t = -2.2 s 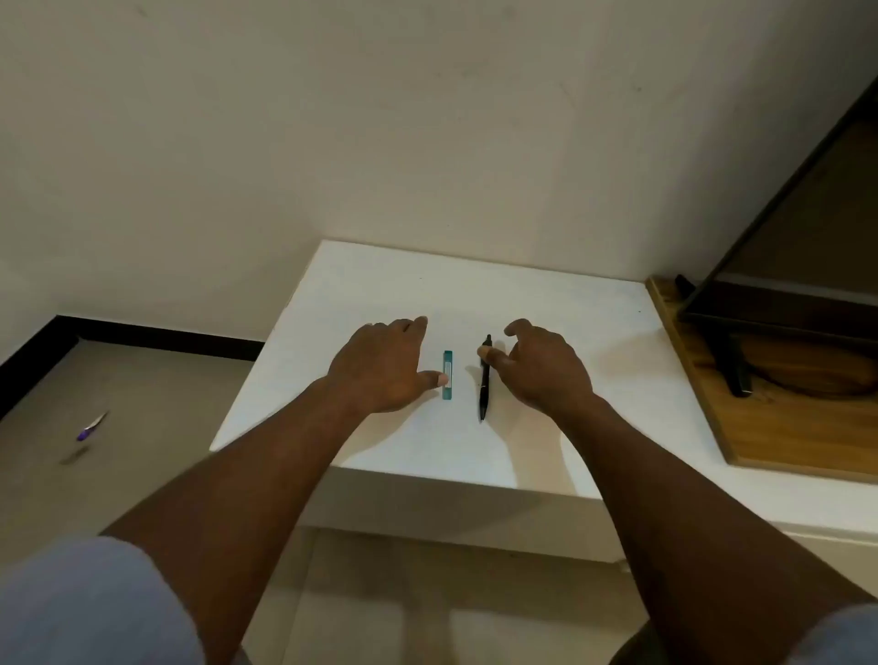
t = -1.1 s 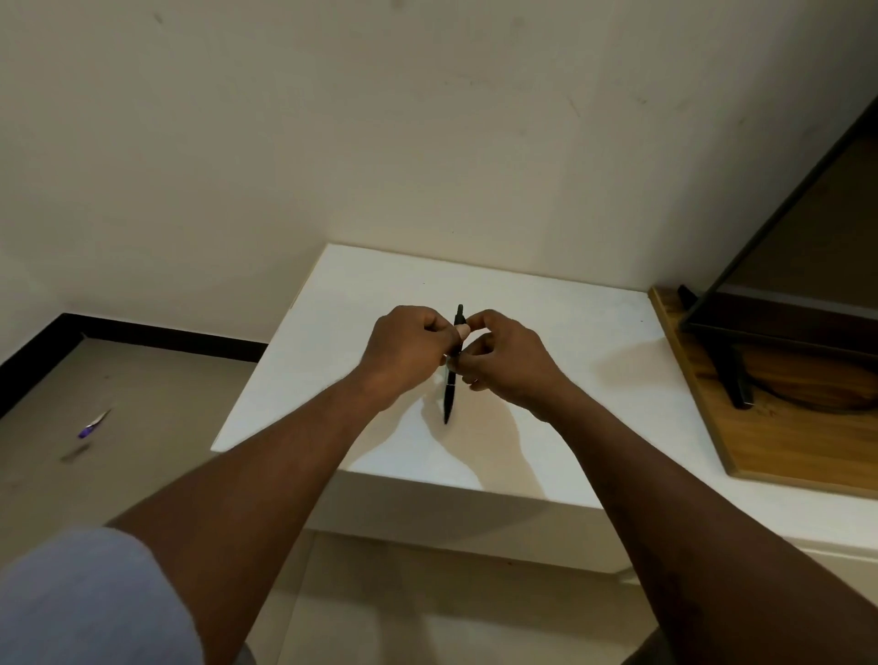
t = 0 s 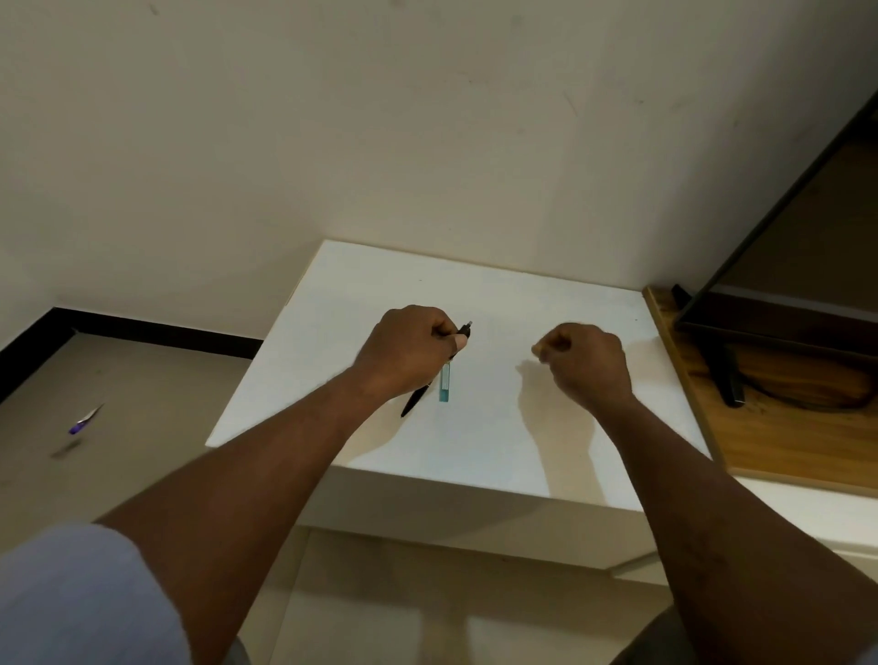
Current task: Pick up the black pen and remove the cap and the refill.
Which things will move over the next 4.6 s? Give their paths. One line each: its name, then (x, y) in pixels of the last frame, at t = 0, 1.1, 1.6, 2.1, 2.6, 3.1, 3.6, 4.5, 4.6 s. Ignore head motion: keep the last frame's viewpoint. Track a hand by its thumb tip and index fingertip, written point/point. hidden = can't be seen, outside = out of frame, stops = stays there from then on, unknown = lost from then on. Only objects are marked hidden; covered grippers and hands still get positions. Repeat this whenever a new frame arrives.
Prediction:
tiny pencil eraser plug: (471, 324) (472, 327) (479, 330) (486, 328) (521, 304) (536, 306) (520, 348) (521, 358) (521, 358)
left hand: (459, 335)/(450, 349) (464, 341)/(454, 349) (470, 345)/(460, 350) (475, 342)/(466, 349) (470, 345)/(460, 351) (457, 331)/(443, 344) (438, 330)/(425, 345) stops
right hand: (547, 350)/(541, 356) (519, 310)/(522, 330) (482, 322)/(483, 336) (491, 325)/(491, 334) (524, 308)/(521, 318) (542, 307)/(540, 319) (528, 343)/(525, 348) (556, 315)/(552, 332) (568, 302)/(563, 319)

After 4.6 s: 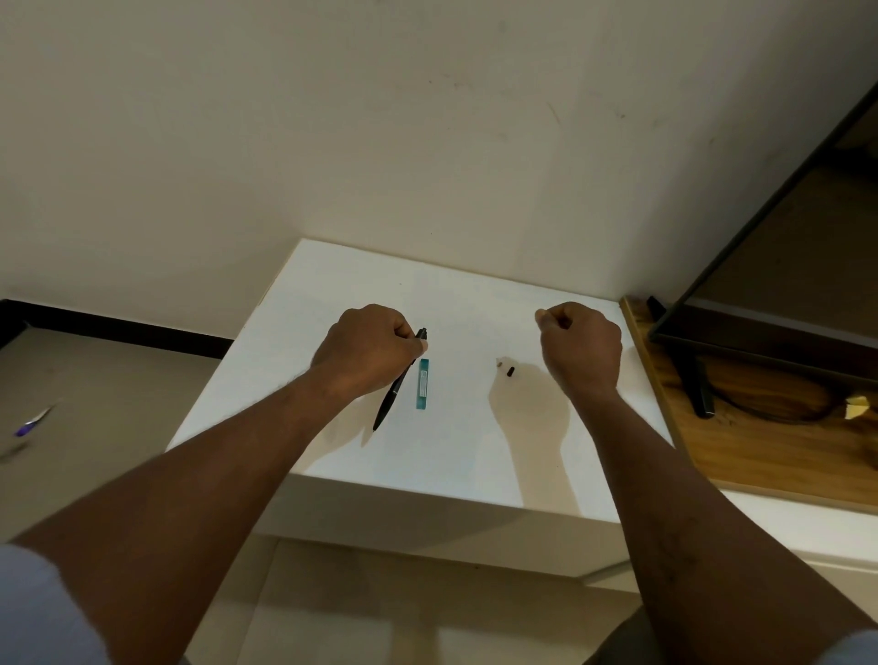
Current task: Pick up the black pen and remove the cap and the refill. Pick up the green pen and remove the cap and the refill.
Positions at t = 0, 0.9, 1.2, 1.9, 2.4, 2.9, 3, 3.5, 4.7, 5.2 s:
black mechanical pencil: (399, 380) (449, 359) (492, 382) (494, 385) (490, 391) (485, 397) stops
green translucent lead case: (423, 384) (423, 384) (423, 384) (423, 384) (424, 385) (422, 382) (423, 365) (392, 340) (420, 337) (427, 329)
small green lead case cap: (424, 363) (424, 363) (424, 363) (424, 363) (425, 364) (416, 368) (419, 351) (408, 314) (514, 304) hidden
left hand: (421, 341)/(407, 356) (434, 317)/(428, 338) (424, 358)/(416, 353) (421, 367)/(416, 357) (408, 355)/(406, 347) (402, 351)/(398, 345) (409, 349)/(395, 355) (405, 324)/(418, 336) (428, 321)/(446, 334) (414, 336)/(428, 323)
right hand: (547, 311)/(542, 328) (444, 370)/(452, 359) (479, 391)/(497, 393) (479, 390)/(505, 390) (412, 377)/(446, 365) (426, 381)/(439, 370) (426, 366)/(437, 362) (425, 331)/(421, 335) (515, 305)/(506, 300) (470, 328)/(451, 343)

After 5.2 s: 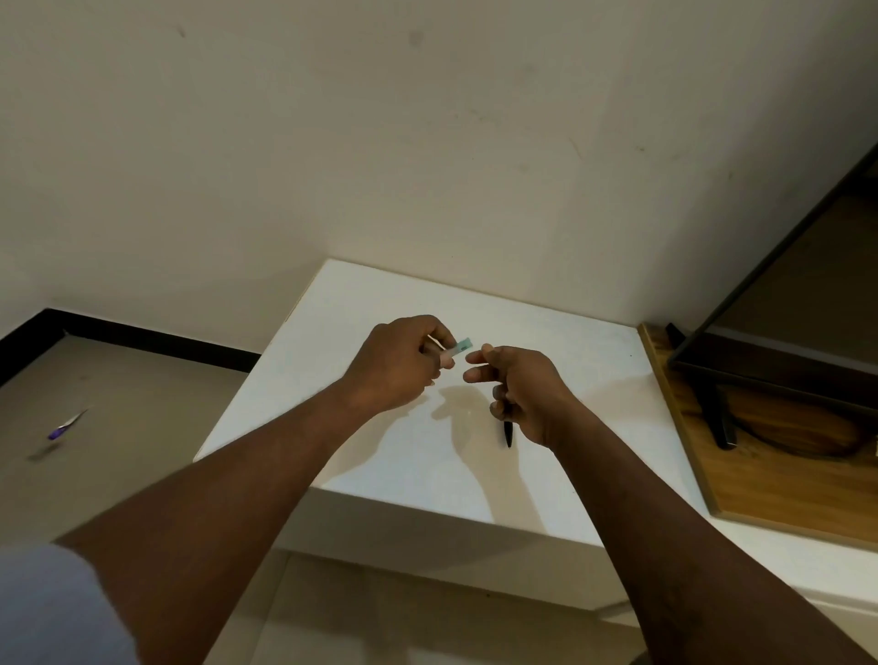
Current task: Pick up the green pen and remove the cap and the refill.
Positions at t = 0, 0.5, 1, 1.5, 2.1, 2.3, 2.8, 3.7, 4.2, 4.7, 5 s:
thin pencil lead refill: hidden hidden hidden hidden hidden hidden hidden (476, 337) (501, 325) (489, 337) (480, 342)
left hand: (435, 356)/(449, 344) (440, 352)/(456, 337) (439, 350)/(455, 342) (437, 349)/(454, 342) (432, 347)/(446, 340) (433, 346)/(444, 343) (437, 347)/(451, 348) (437, 346)/(452, 346) (429, 348)/(446, 346) (446, 328)/(460, 361) (450, 340)/(459, 358)
right hand: (489, 350)/(470, 364) (486, 361)/(464, 371) (486, 364)/(464, 371) (485, 365)/(462, 373) (479, 367)/(464, 367) (478, 360)/(469, 361) (479, 331)/(478, 350) (493, 324)/(487, 336) (532, 318)/(520, 323) (519, 322)/(509, 332) (509, 322)/(501, 334)

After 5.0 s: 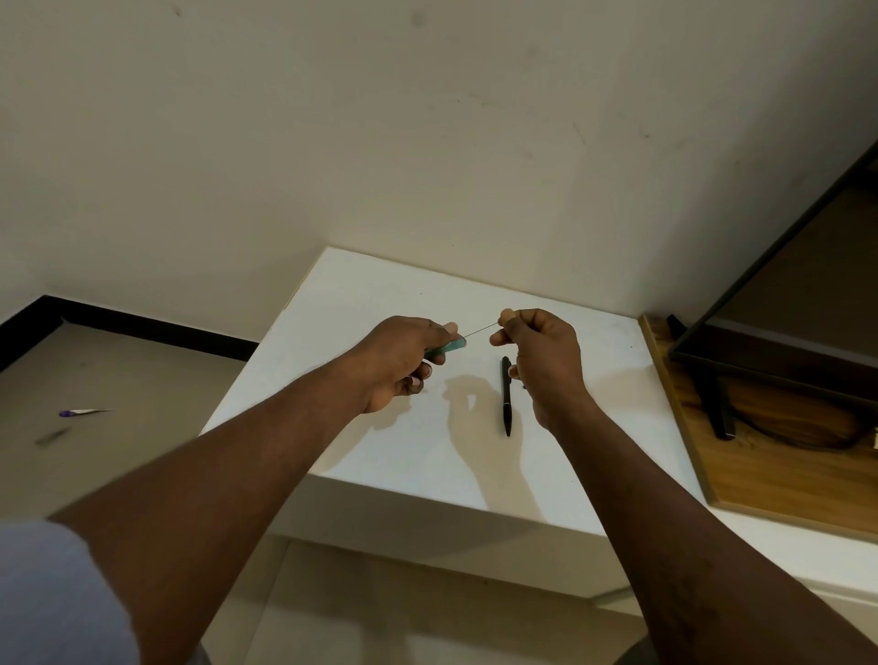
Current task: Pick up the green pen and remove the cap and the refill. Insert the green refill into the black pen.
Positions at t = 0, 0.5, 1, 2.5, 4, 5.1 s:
green translucent lead case: (444, 348) (445, 348) (435, 343) (440, 348) (440, 391) (459, 392)
small green lead case cap: hidden hidden hidden (462, 348) (446, 367) hidden
thin pencil lead refill: (480, 330) (472, 321) (459, 311) (463, 315) (438, 304) (481, 334)
left hand: (449, 329)/(459, 347) (446, 332)/(451, 344) (434, 323)/(441, 337) (437, 323)/(443, 336) (415, 315)/(426, 324) (462, 336)/(471, 350)
right hand: (510, 311)/(501, 323) (517, 320)/(503, 326) (484, 352)/(481, 342) (466, 351)/(468, 348) (457, 377)/(454, 386) (504, 323)/(498, 321)

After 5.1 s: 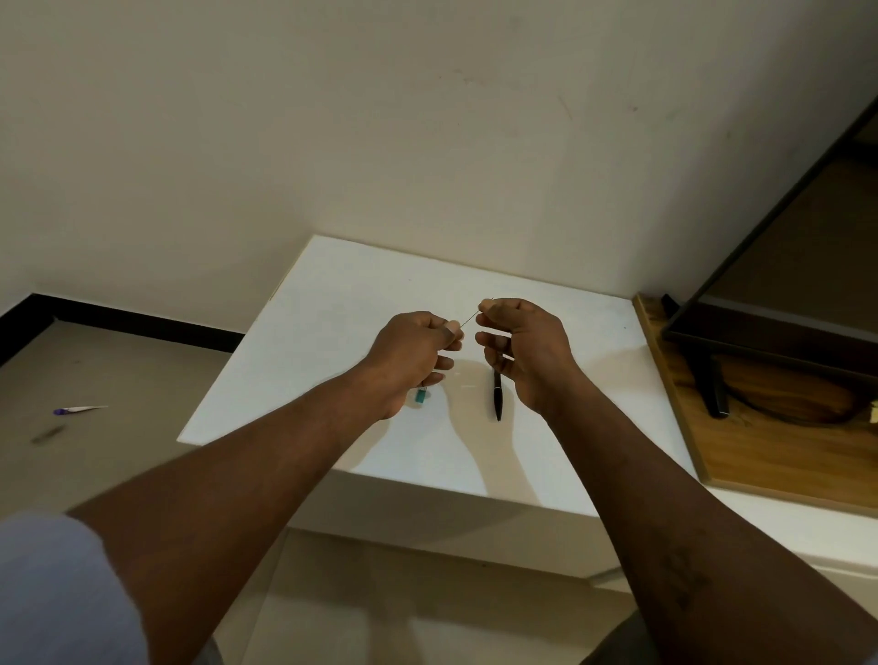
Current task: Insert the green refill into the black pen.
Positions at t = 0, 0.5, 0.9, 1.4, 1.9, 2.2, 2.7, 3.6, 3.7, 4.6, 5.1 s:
black mechanical pencil: (497, 381) (497, 381) (503, 382) (497, 386) (501, 380) (497, 384) (494, 358) (463, 360) stops
thin pencil lead refill: (469, 318) (540, 312) (552, 320) (548, 321) (540, 321) (542, 322) (539, 317) (511, 305) (509, 306) (505, 311) (501, 311)
left hand: (450, 321)/(460, 334) (518, 384)/(505, 365) (512, 376)/(502, 364) (489, 378)/(493, 367) (517, 366)/(481, 367) (495, 377)/(479, 379) (497, 351)/(491, 349) (470, 371)/(465, 359) stops
right hand: (493, 306)/(486, 304) (564, 306)/(555, 304) (574, 313)/(566, 312) (571, 314)/(563, 312) (564, 312)/(556, 311) (564, 313)/(556, 313) (562, 309)/(554, 307) (533, 291)/(527, 292) (531, 291)/(526, 292) (526, 295)/(521, 297) (520, 294)/(518, 301)

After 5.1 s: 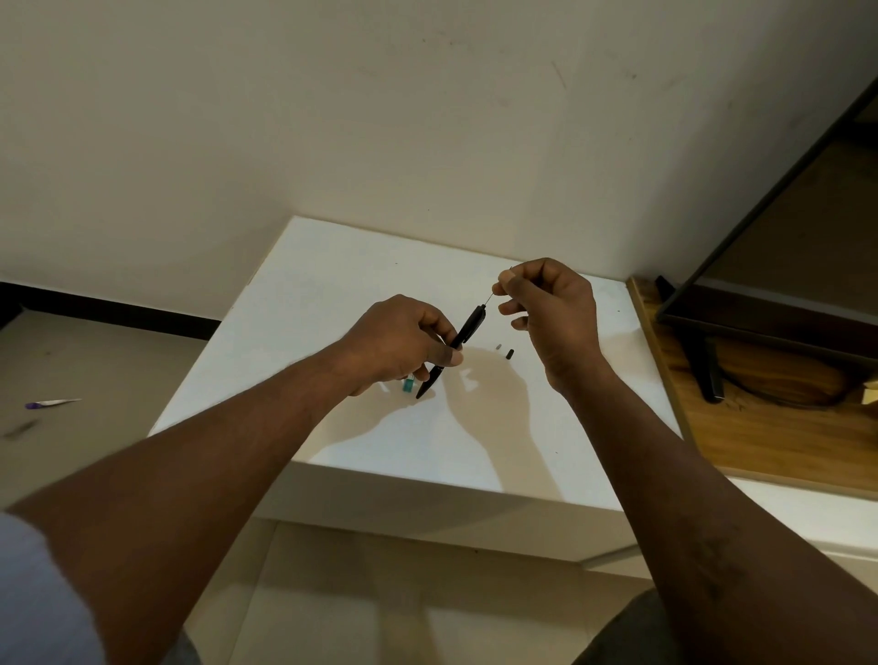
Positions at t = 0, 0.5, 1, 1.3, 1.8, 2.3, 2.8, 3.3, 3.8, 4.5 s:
black mechanical pencil: (453, 350) (460, 332) (459, 314) (465, 303) (468, 310) (468, 317) (468, 317) (466, 321) (465, 322) (456, 319)
tiny pencil eraser plug: (498, 347) (498, 347) (498, 347) (498, 347) (498, 347) (498, 347) (498, 347) (498, 347) (494, 350) (499, 311)
left hand: (460, 359)/(453, 349) (468, 339)/(462, 331) (464, 318)/(462, 311) (464, 317)/(460, 304) (468, 317)/(462, 315) (477, 319)/(468, 318) (473, 321)/(463, 325) (472, 326)/(461, 329) (472, 328)/(461, 329) (461, 326)/(448, 329)
right hand: (509, 278)/(507, 285) (495, 275)/(487, 283) (471, 288)/(469, 281) (473, 289)/(470, 278) (473, 291)/(473, 282) (474, 293)/(473, 289) (516, 318)/(517, 326) (501, 340)/(506, 347) (500, 344)/(503, 347) (505, 308)/(505, 315)

